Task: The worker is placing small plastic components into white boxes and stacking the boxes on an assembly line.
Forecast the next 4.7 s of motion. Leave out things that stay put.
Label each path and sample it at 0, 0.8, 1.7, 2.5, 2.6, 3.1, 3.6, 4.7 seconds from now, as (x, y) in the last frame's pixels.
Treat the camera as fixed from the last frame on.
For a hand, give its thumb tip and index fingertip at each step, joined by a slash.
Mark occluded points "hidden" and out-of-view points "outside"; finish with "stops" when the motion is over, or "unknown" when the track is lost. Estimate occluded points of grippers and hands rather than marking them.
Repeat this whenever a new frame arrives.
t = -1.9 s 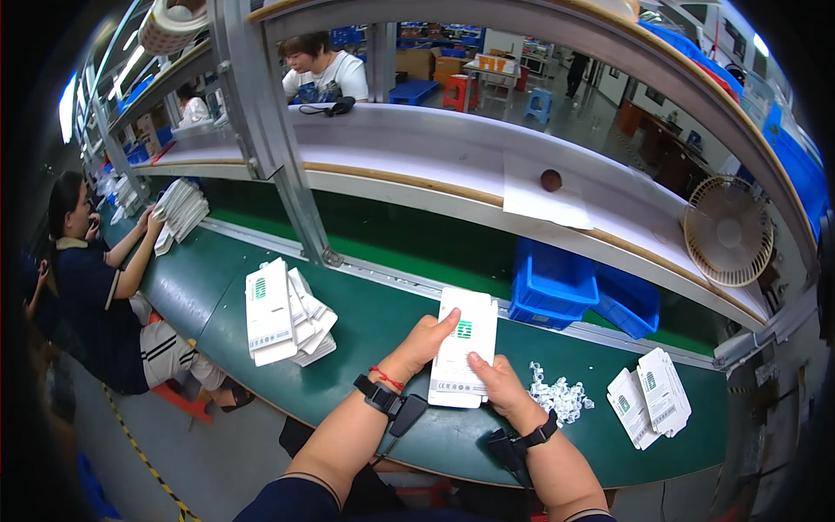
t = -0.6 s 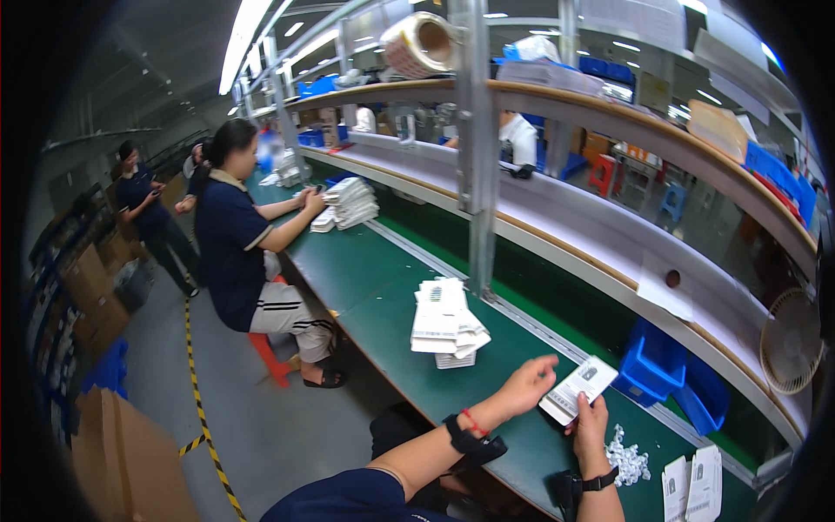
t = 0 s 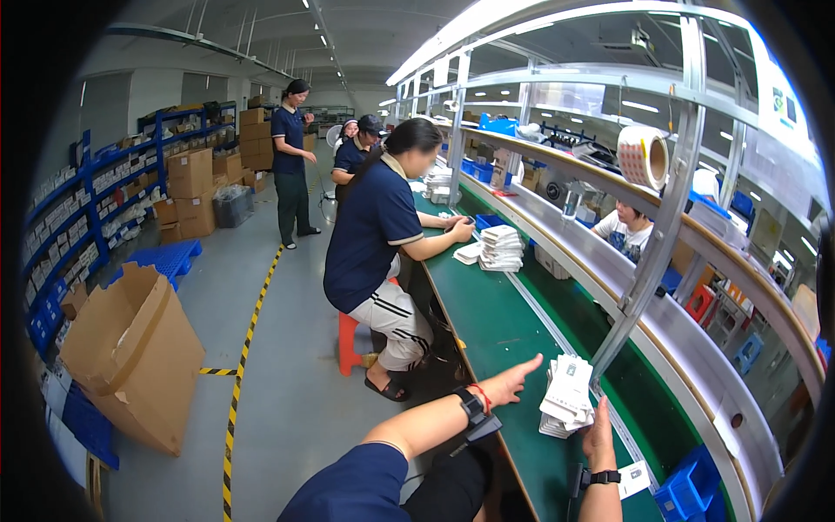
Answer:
small bundle of flat white boxes: (631, 479) (631, 479) (625, 505) (616, 494) (615, 498) stops
tall stack of flat white boxes: (568, 394) (547, 390) stops
left hand: (540, 356)/(526, 369) (553, 364)/(556, 375) (632, 479)/(629, 472) (612, 484)/(618, 474) (612, 486)/(618, 479) stops
right hand: (606, 399)/(592, 396) (545, 429)/(567, 420) (606, 510)/(616, 507) (619, 506)/(628, 498) stops

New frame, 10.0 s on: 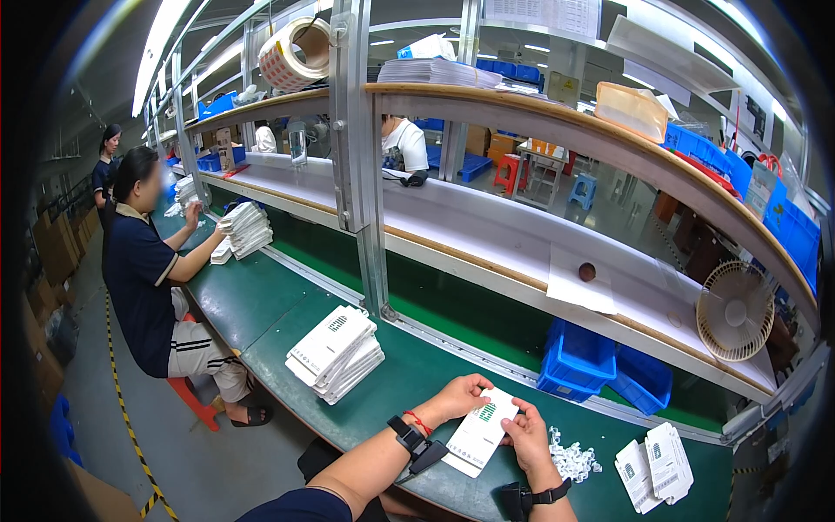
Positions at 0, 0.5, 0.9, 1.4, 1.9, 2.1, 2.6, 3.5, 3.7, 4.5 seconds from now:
small bundle of flat white boxes: (480, 431) (481, 430) (481, 430) (491, 396) (479, 394) (480, 395) (474, 395) (480, 405) (481, 404) (516, 385)
right hand: (504, 422)/(512, 403) (503, 421)/(512, 403) (504, 422)/(513, 403) (505, 420)/(519, 400) (494, 417)/(493, 412) (493, 418)/(489, 419) (490, 413)/(479, 430) (486, 425)/(479, 429) (484, 425)/(478, 429) (502, 421)/(506, 409)

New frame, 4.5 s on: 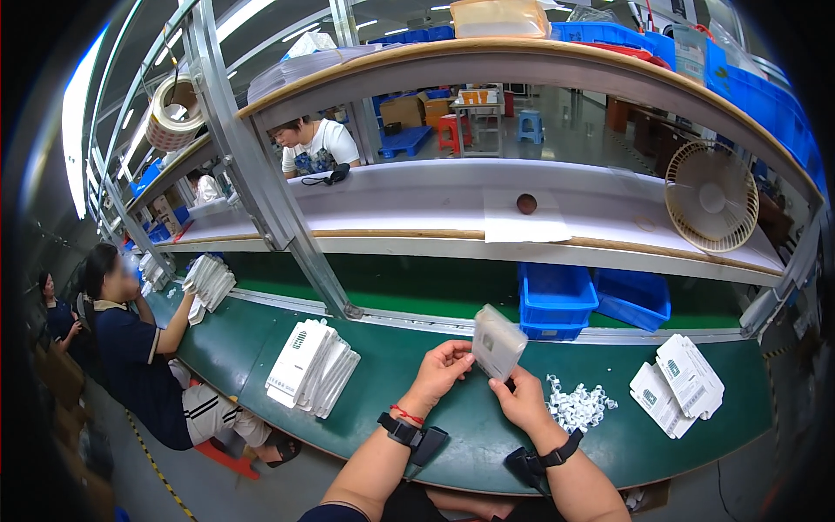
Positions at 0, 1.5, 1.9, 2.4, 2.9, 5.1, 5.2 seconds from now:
small bundle of flat white boxes: (498, 343) (499, 352) (477, 366) (468, 378) (511, 373) (509, 343) (509, 347)
left hand: (472, 357)/(475, 349) (474, 366)/(476, 360) (464, 370)/(469, 368) (452, 393)/(461, 384) (482, 392)/(483, 389) (500, 344)/(507, 352) (498, 346)/(506, 355)
right hand: (495, 384)/(495, 370) (495, 380)/(503, 373) (474, 402)/(484, 391) (484, 406)/(485, 392) (496, 395)/(499, 388) (525, 348)/(519, 344) (525, 351)/(520, 347)

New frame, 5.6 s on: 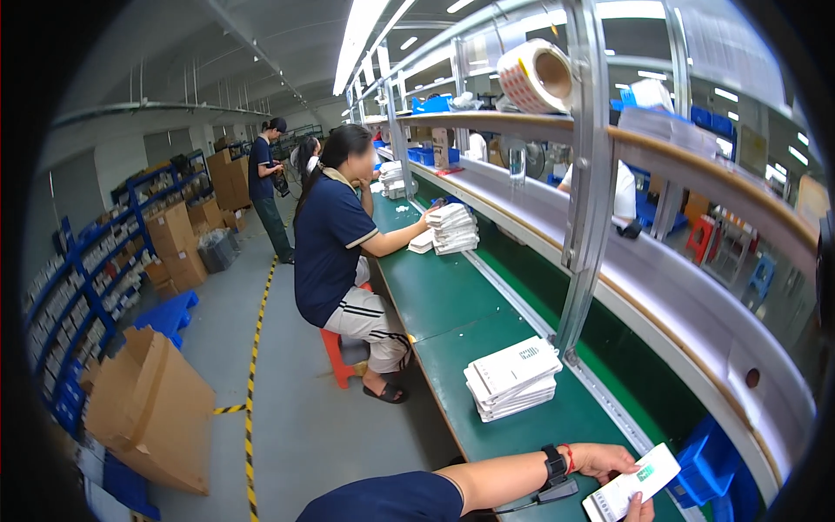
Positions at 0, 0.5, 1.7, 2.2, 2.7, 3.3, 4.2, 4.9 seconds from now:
small bundle of flat white boxes: (631, 484) (623, 495) (619, 501) (620, 500) (619, 501) (620, 502) (629, 506) (628, 488)
round brown fruit: (753, 378) (753, 378) (753, 378) (765, 383) (774, 383) (749, 375) (774, 386) (760, 376)
left hand: (640, 468)/(638, 481) (632, 477)/(624, 489) (626, 484)/(621, 494) (628, 485)/(619, 496) (626, 485)/(617, 495) (626, 485)/(621, 496) (640, 490)/(632, 498) (640, 479)/(630, 487)
right hand: (637, 499)/(637, 490) (617, 513)/(609, 509) (763, 388)/(773, 378) (762, 389)/(769, 370) (781, 390)/(782, 367) (744, 379)/(756, 364) (771, 386)/(783, 372) (729, 469)/(746, 456)

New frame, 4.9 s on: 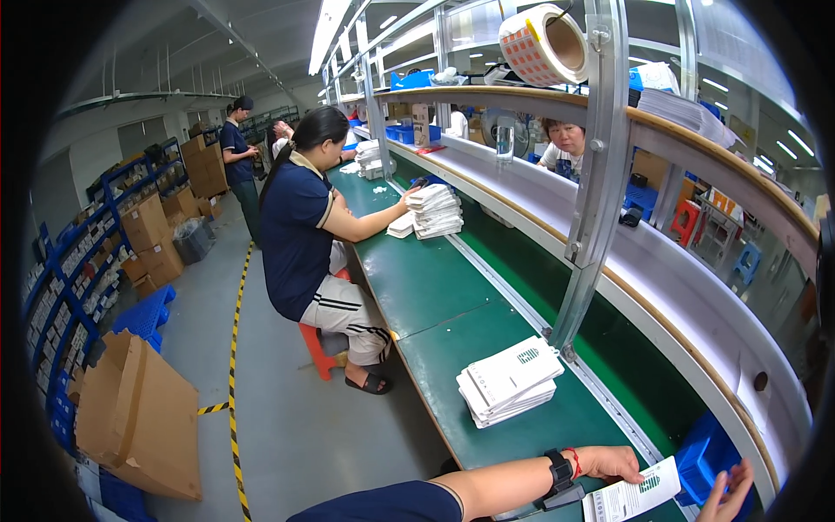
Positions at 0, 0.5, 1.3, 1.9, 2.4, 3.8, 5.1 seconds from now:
small bundle of flat white boxes: (633, 492) (649, 480) (643, 486) (638, 490) (621, 494) (642, 495) (612, 511)
left hand: (645, 484)/(634, 491) (656, 461)/(648, 474) (648, 480)/(625, 499) (643, 490)/(621, 501) (652, 466)/(633, 490) (645, 484)/(651, 476) (636, 491)/(649, 478)
right hand: (732, 478)/(749, 465) (650, 499)/(653, 490) (652, 502)/(636, 500) (635, 507)/(624, 507) (620, 512)/(609, 516) (676, 505)/(666, 502) (663, 506)/(653, 497)

